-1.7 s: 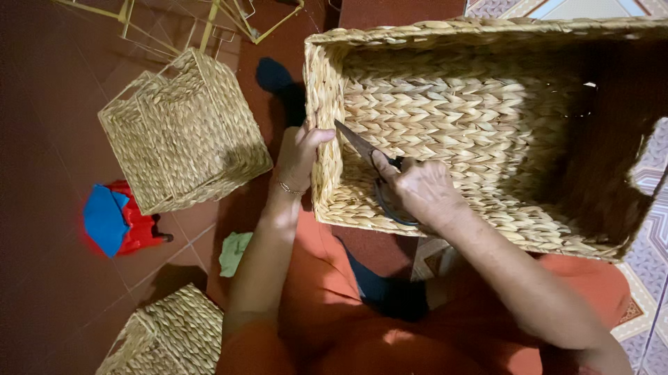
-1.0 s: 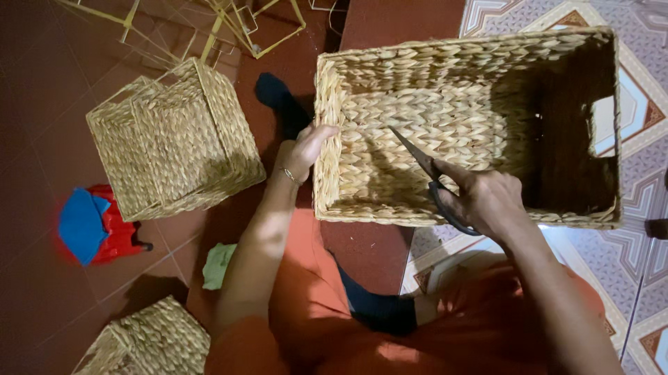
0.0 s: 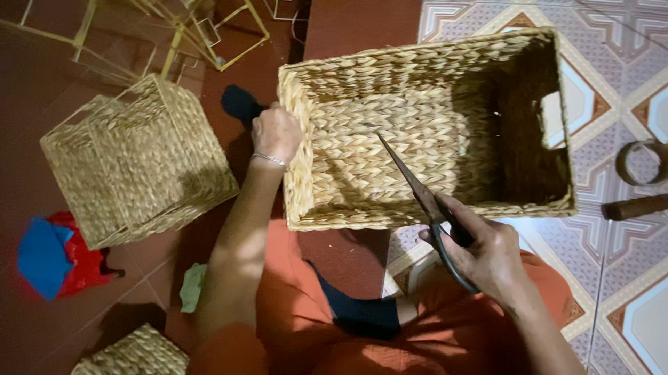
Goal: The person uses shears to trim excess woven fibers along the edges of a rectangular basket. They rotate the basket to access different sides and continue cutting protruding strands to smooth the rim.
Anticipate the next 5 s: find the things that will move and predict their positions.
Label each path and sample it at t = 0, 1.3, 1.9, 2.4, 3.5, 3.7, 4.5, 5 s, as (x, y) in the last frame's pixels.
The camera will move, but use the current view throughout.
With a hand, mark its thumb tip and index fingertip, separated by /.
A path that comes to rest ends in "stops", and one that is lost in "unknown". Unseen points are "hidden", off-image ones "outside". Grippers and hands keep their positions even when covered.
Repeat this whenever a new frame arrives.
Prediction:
large rectangular woven basket: (428, 133) (394, 145) (398, 148) (402, 143) (426, 145) (427, 150) (429, 139) (430, 143)
black-handled shears: (433, 214) (594, 294) (584, 291) (584, 290) (576, 292) (549, 260) (528, 230) (525, 233)
left hand: (288, 114)/(283, 117) (271, 137)/(269, 147) (281, 141)/(275, 145) (287, 136)/(285, 145) (321, 122)/(313, 124) (324, 149)/(304, 163) (330, 135)/(309, 111) (327, 134)/(311, 133)
right hand: (433, 234)/(445, 196) (575, 319)/(605, 284) (583, 330)/(602, 287) (575, 316)/(599, 278) (574, 320)/(597, 288) (549, 284)/(570, 254) (528, 253)/(544, 224) (518, 249)/(535, 244)

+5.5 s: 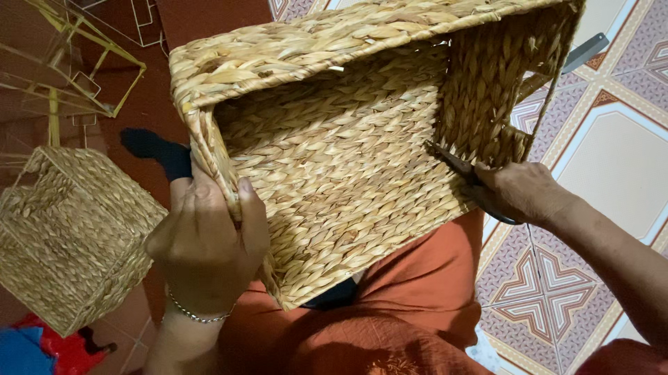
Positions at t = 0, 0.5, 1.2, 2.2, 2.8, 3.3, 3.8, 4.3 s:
large rectangular woven basket: (363, 141) (356, 132) (348, 118) (345, 124) (340, 128) stops
black-handled shears: (472, 175) (512, 181) (519, 149) (520, 137) (505, 99) (495, 82) (489, 53) (488, 91)
left hand: (243, 180)/(223, 194) (202, 149)/(201, 161) (219, 141)/(210, 142) (368, 31)/(372, 23) outside outside outside (383, 1)/outside
right hand: (466, 192)/(482, 183) (505, 206)/(522, 169) (519, 171)/(518, 151) (531, 157)/(518, 139) (540, 88)/(502, 136) (533, 61)/(487, 106) (509, 29)/(491, 81) (503, 90)/(495, 112)

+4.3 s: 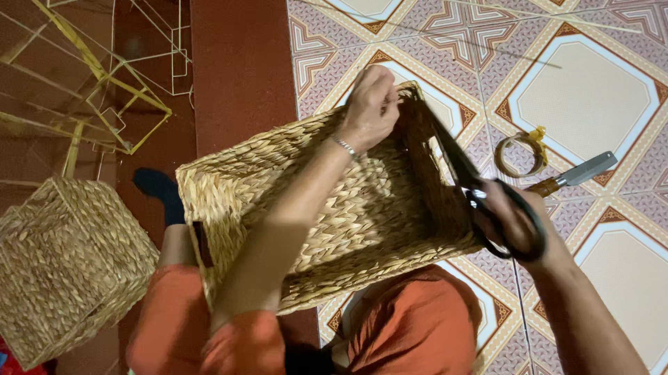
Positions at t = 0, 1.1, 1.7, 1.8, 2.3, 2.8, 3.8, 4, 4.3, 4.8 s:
large rectangular woven basket: (334, 198) (351, 192) (349, 196) (349, 198) (357, 188) (363, 188) (369, 188) stops
black-handled shears: (475, 187) (518, 212) (512, 218) (510, 221) (505, 212) (450, 215) (330, 165) (330, 172) (362, 178) (451, 185)
left hand: (388, 98)/(389, 96) (249, 264)/(233, 243) (241, 246)/(200, 217) (232, 225)/(196, 206) (264, 155)/(269, 158) (273, 159)/(278, 163) (286, 161)/(290, 162) (291, 165)/(292, 167) (312, 222)/(310, 209) (175, 201)/(152, 177)
right hand: (487, 191)/(483, 207) (535, 231)/(510, 213) (525, 228)/(499, 208) (516, 232)/(506, 207) (503, 239)/(500, 221) (446, 242)/(449, 198) (325, 176)/(348, 176) (328, 186)/(338, 181) (363, 197)/(366, 170) (434, 212)/(441, 171)

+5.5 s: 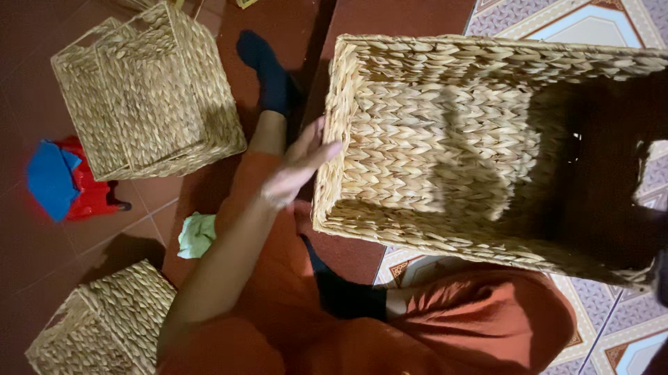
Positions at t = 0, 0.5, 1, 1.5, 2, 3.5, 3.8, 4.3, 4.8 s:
large rectangular woven basket: (496, 156) (500, 151) (508, 163) (504, 164) (497, 165) (499, 167) (497, 167) (477, 141) (465, 116)
black-handled shears: (662, 279) outside outside outside (654, 322) (652, 321) (657, 314) outside (642, 259)
left hand: (336, 143)/(331, 120) (335, 178)/(328, 133) (325, 177)/(330, 142) (331, 175)/(331, 164) (327, 179)/(320, 159) (379, 217)/(376, 218) (380, 241)/(371, 227) (385, 216)/(373, 205) (330, 140)/(311, 105)
right hand: (609, 226)/(634, 198) outside outside outside outside/(657, 284) (649, 293)/(643, 298) (648, 290)/(647, 292) (638, 234)/(644, 237) (627, 260)/(618, 262)

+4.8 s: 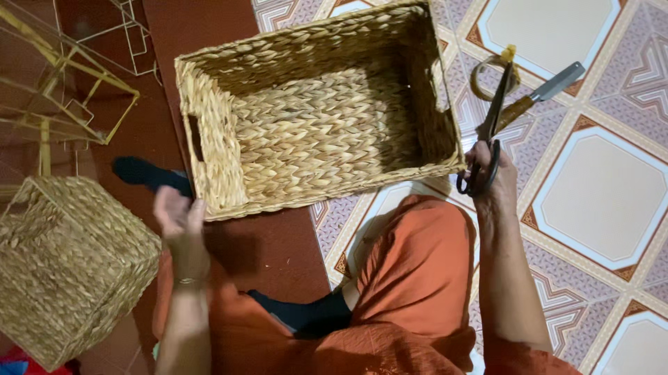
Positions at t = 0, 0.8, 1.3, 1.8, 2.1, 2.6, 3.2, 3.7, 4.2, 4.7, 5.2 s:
large rectangular woven basket: (318, 112) (330, 96) (338, 102) (331, 99) (328, 99) (328, 98) (330, 98) (341, 95) (344, 95) (341, 91) (354, 90)
black-handled shears: (486, 135) (509, 168) (495, 138) (480, 87) (479, 80) (476, 76) (473, 80) (496, 95) (493, 89) (496, 84) (469, 106)
left hand: (199, 200)/(167, 183) (319, 165)/(317, 164) (302, 105)/(291, 127) (300, 97)/(289, 105) (295, 97)/(284, 109) (297, 98)/(285, 114) (301, 96)/(289, 109) (305, 84)/(288, 95) (325, 57)/(332, 31) (388, 62)/(391, 50) (374, 31)/outside
right hand: (479, 142)/(477, 147) (502, 182)/(500, 168) (481, 165)/(504, 128) (456, 124)/(496, 69) (455, 119)/(493, 64) (446, 111)/(493, 60) (452, 103)/(490, 67) (478, 112)/(495, 85) (465, 113)/(490, 91) (465, 108)/(491, 84) (451, 131)/(488, 87)

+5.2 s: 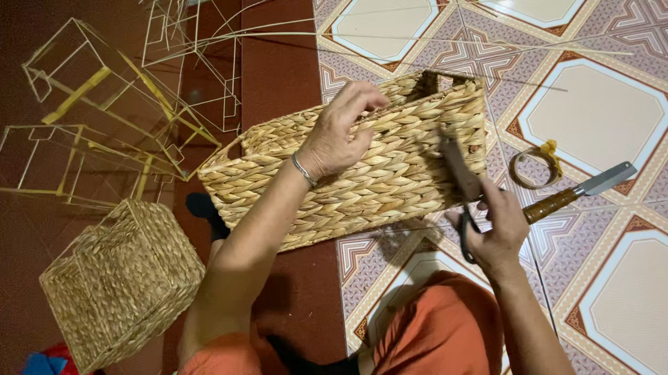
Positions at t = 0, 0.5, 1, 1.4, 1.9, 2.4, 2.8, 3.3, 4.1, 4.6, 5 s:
large rectangular woven basket: (353, 165) (358, 165) (359, 163) (359, 164) (357, 158) (352, 151) (369, 143) (369, 132) (370, 127) (335, 132) (329, 132)
black-handled shears: (466, 190) (441, 185) (441, 181) (437, 182) (520, 174) (508, 167) (511, 155) (514, 158) (529, 163) (413, 178) (339, 198)
left hand: (376, 121)/(390, 99) (377, 128)/(394, 88) (379, 129)/(399, 92) (379, 129)/(399, 90) (373, 118)/(395, 78) (367, 104)/(357, 109) (262, 95)/(268, 87) (237, 204)/(225, 188) (255, 189)/(250, 188) (242, 192)/(236, 190) (242, 194)/(236, 191)
right hand: (449, 209)/(483, 177) (439, 210)/(456, 173) (434, 205)/(453, 168) (423, 204)/(450, 169) (490, 187)/(523, 167) (486, 175)/(506, 160) (495, 162)/(504, 155) (499, 153)/(502, 162) (514, 146)/(514, 149) (400, 201)/(415, 161) (355, 221)/(341, 187)

